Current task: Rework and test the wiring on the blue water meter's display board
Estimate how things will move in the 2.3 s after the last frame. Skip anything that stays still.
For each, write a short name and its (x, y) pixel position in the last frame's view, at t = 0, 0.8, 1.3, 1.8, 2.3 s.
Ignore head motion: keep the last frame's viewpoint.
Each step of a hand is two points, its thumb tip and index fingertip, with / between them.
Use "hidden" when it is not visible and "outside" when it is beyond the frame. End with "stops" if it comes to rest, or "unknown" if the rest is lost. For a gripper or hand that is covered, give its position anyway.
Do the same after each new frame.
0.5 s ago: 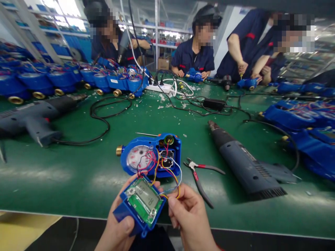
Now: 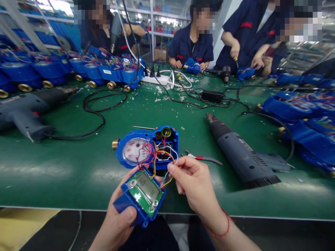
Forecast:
bundle of thin colored wires: (172, 174) (175, 179) (173, 176) (173, 174) (179, 179)
left hand: (134, 205)/(139, 169) (136, 201)/(135, 167) (137, 200)/(135, 167) (134, 200)/(131, 169) (137, 201)/(133, 167)
right hand: (167, 165)/(171, 170) (168, 184)/(170, 185) (168, 179)/(172, 186) (171, 168)/(174, 172) (181, 181)/(182, 189)

